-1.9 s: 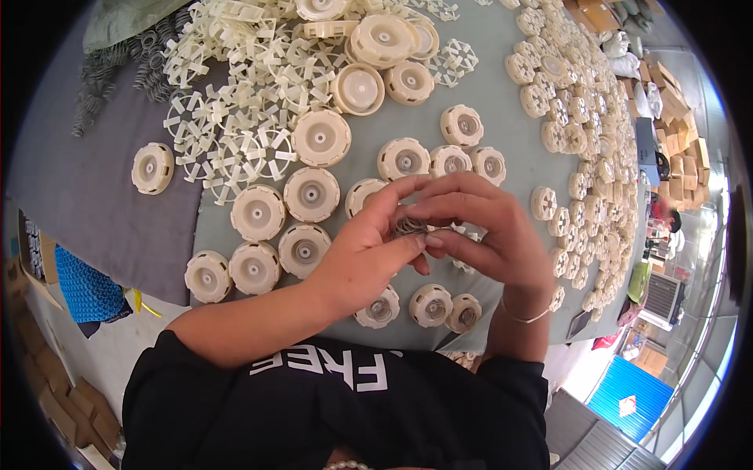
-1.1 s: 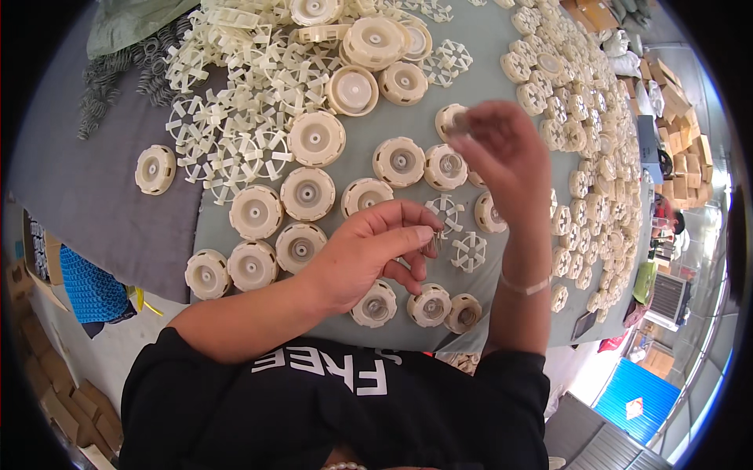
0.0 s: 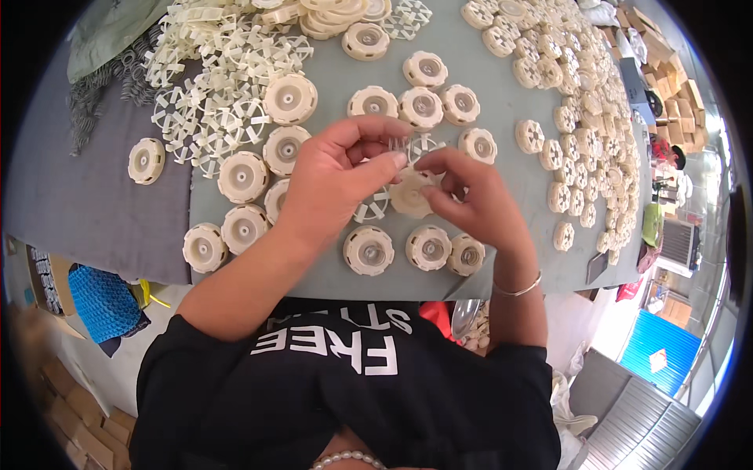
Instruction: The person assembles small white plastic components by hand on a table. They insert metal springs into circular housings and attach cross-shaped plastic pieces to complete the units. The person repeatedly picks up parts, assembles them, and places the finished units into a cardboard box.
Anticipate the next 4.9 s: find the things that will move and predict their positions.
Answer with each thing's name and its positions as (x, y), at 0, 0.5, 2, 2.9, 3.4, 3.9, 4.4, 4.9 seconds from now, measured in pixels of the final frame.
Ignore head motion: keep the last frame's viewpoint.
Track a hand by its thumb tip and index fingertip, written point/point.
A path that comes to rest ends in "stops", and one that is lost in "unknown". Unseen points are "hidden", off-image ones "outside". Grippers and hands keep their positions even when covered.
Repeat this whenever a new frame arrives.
metal coil spring: (398, 148) (406, 210) hidden hidden hidden hidden hidden hidden
round white plastic housing: (412, 193) (413, 215) (414, 202) hidden hidden hidden hidden hidden
round white plastic housing: (428, 248) (428, 248) (428, 248) (429, 227) stops
white spoked plastic piece: hidden (464, 186) (415, 202) hidden hidden hidden hidden hidden
white spoked plastic piece: (425, 150) (425, 150) (425, 150) (490, 183) (474, 176) (502, 199) (437, 223) (434, 228)
left hand: (397, 164)/(403, 127) (404, 226)/(419, 195) (398, 193)/(419, 161) (406, 246)/(433, 205) (409, 246)/(432, 203) (414, 244)/(435, 198) (426, 233)/(429, 194) (421, 230)/(429, 198)
right hand: (427, 194)/(423, 171) (458, 207)/(470, 170) (407, 220)/(422, 185) (508, 201)/(500, 193) (472, 195)/(485, 170) (493, 212)/(511, 183) (438, 243)/(460, 208) (424, 247)/(452, 215)

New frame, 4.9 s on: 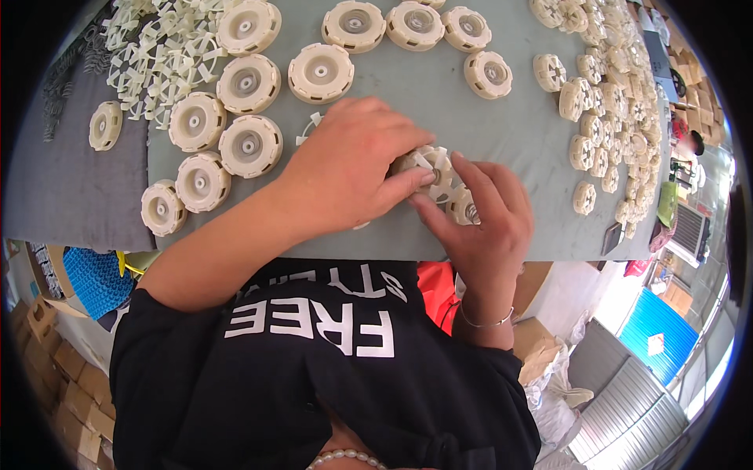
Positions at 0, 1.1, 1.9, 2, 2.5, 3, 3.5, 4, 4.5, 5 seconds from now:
round white plastic housing: (466, 208) (466, 208) (466, 208) (417, 174) (417, 179) (418, 176) (556, 70) hidden hidden hidden
round white plastic housing: (352, 212) (352, 212) (335, 155) (327, 139) stops
round white plastic housing: (466, 28) (466, 28) (466, 28) (466, 28) (466, 28) (466, 28) (466, 28) (466, 28) (466, 28) (409, 102)
white spoked plastic piece: (314, 132) (340, 132) (479, 175) (478, 174) (465, 179) (418, 174) (558, 67) hidden hidden hidden
white spoked plastic piece: hidden hidden hidden hidden hidden hidden hidden outside (453, 50) (536, 178)
white spoked plastic piece: hidden hidden hidden hidden hidden hidden hidden outside (454, 45) (529, 157)
left hand: (416, 176)/(426, 137) (310, 156)/(333, 121) (387, 197)/(405, 141) (406, 195)/(421, 148) (400, 192)/(418, 163) (399, 184)/(409, 149) (387, 172)/(401, 151) (378, 171)/(396, 158) (393, 182)/(411, 167) (406, 144)/(420, 82)
right hand: (421, 197)/(456, 158) (450, 212)/(479, 162) (471, 198)/(493, 158) (471, 196)/(492, 158) (461, 210)/(486, 167) (423, 204)/(435, 158) (511, 104)/(526, 71) outside (446, 56)/(453, 33) (526, 182)/(541, 160)

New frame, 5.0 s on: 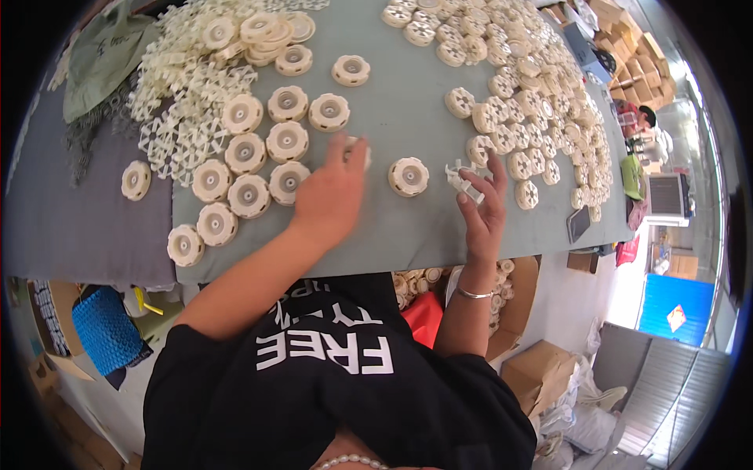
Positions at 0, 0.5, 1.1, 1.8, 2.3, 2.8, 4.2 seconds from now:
round white plastic housing: (408, 176) (397, 204) (363, 229) (369, 233) (358, 261) (335, 285) hidden
round white plastic housing: (355, 154) (339, 150) (339, 150) (339, 150) (339, 150) (339, 150) (349, 177)
white spoked plastic piece: (466, 186) (428, 225) (374, 231) (373, 233) (361, 255) (337, 273) hidden
white spoked plastic piece: (459, 173) (465, 175) (465, 175) (465, 175) (465, 175) (465, 175) (439, 180)
left hand: (362, 188)/(362, 139) (388, 229)/(404, 183) (362, 244)/(365, 204) (364, 244)/(373, 208) (351, 261)/(364, 214) (333, 276)/(352, 233) (347, 205)/(356, 166)
right hand: (460, 191)/(466, 170) (435, 239)/(447, 209) (384, 252)/(387, 216) (370, 253)/(383, 215) (354, 275)/(378, 235) (333, 295)/(351, 252) (440, 200)/(443, 196)

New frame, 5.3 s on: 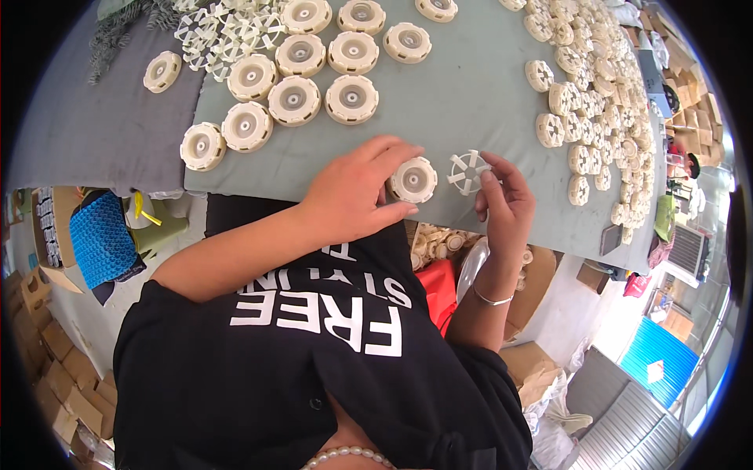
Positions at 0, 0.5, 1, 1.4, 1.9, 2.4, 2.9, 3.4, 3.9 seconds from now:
round white plastic housing: (352, 99) (352, 99) (352, 99) (352, 99) (355, 103) (347, 99) (369, 117) (385, 152) (379, 162)
round white plastic housing: (413, 180) (414, 180) (409, 178) (534, 110) hidden hidden hidden hidden hidden
white spoked plastic piece: (468, 172) (472, 178) (412, 178) (535, 109) hidden hidden hidden hidden hidden
white spoked plastic piece: hidden hidden hidden hidden hidden outside (467, 125) (449, 104) (425, 99)
white spoked plastic piece: hidden hidden hidden hidden hidden outside (481, 118) (444, 119) (478, 109)
left hand: (409, 206)/(420, 155) (405, 194)/(422, 162) (402, 185)/(417, 147) (387, 167)/(399, 131) (380, 163)/(394, 142) (377, 153)/(391, 130) (364, 158)/(370, 104) (376, 179)/(392, 128) (368, 189)/(385, 139)
right hand: (477, 178)/(481, 156) (465, 202)/(478, 160) (409, 208)/(424, 163) (498, 111)/(523, 89) (266, 22)/outside outside (500, 117)/(495, 110) (464, 125)/(465, 100) (474, 134)/(487, 103)

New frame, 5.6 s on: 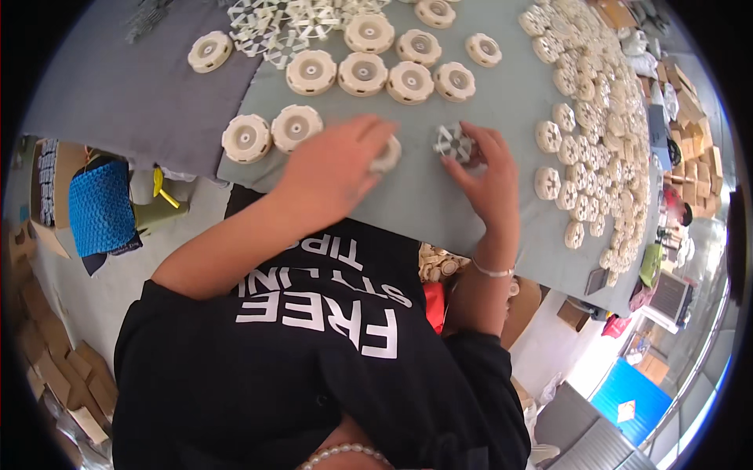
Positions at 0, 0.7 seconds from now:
round white plastic housing: (379, 152) (389, 170)
white spoked plastic piece: (453, 142) (398, 172)
right hand: (448, 164)/(461, 127) (390, 196)/(412, 156)

